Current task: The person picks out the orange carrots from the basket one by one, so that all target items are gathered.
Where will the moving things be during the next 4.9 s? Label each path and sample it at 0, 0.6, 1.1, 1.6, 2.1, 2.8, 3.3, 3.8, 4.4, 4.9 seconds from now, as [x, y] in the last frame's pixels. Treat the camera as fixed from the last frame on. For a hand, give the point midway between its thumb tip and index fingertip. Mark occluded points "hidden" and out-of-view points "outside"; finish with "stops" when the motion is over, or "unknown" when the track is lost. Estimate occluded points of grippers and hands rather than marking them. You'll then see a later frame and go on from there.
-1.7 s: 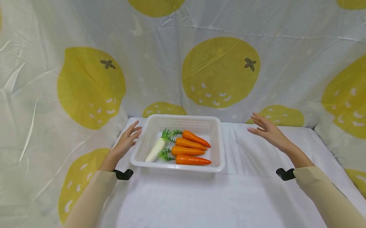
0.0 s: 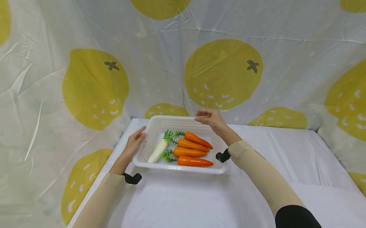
orange carrot: [197, 139] [197, 139] [197, 139] [197, 139] [197, 140] [194, 135] [205, 127] [234, 127] [251, 131] [253, 135]
right hand: [193, 115] [190, 125] [188, 129] [187, 132] [188, 137] [184, 133] [196, 126] [224, 124] [242, 128] [245, 133]

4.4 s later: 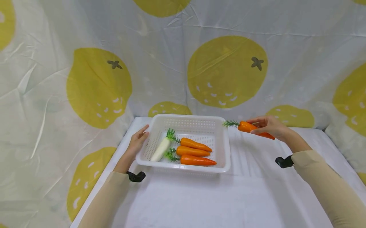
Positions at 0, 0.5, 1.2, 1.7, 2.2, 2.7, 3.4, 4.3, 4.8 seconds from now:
orange carrot: [254, 130] [257, 134] [257, 141] stops
right hand: [246, 127] [249, 132] [249, 139] [248, 140] [246, 130] [230, 114] [198, 112] [186, 132] [185, 141]

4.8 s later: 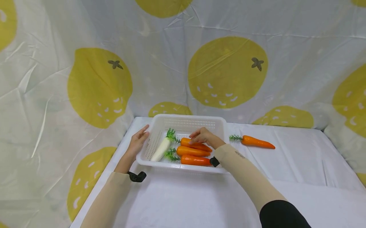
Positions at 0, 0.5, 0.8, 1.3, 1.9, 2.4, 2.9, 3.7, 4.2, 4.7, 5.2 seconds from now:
orange carrot: [195, 144] [195, 144] [195, 144] [193, 142] [197, 136] [218, 133] [242, 134] [261, 146] [261, 152] [260, 153] [255, 153]
right hand: [186, 141] [185, 144] [184, 142] [182, 140] [187, 134] [207, 131] [232, 133] [251, 145] [250, 150] [249, 151] [250, 146]

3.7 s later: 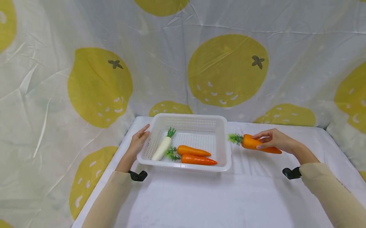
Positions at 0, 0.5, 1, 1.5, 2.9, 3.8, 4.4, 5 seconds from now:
orange carrot: [260, 144] [261, 150] [259, 151] [252, 152] stops
right hand: [252, 144] [250, 149] [249, 150] [251, 144] [198, 120] [180, 133] [180, 143] [183, 151]

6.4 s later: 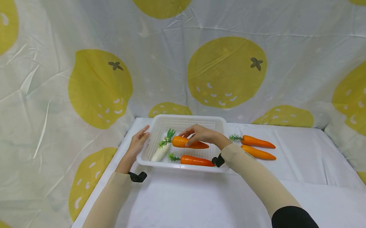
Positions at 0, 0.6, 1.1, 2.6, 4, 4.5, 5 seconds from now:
orange carrot: [189, 143] [206, 141] [232, 144] [263, 165] [260, 166] stops
right hand: [179, 142] [196, 139] [223, 144] [251, 163] [246, 142] [227, 128] [197, 120]

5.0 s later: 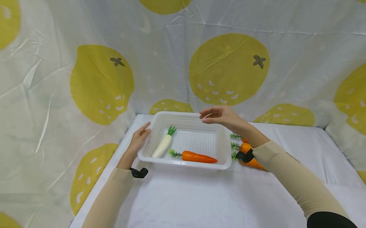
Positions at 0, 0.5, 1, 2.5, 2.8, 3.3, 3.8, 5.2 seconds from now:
dark orange carrot: [198, 157] [198, 157] [198, 157] [197, 155] [196, 152] [193, 146] [203, 136] [265, 156]
right hand: [198, 118] [184, 122] [179, 133] [185, 155] [184, 152] [180, 146] [190, 137] [252, 155]

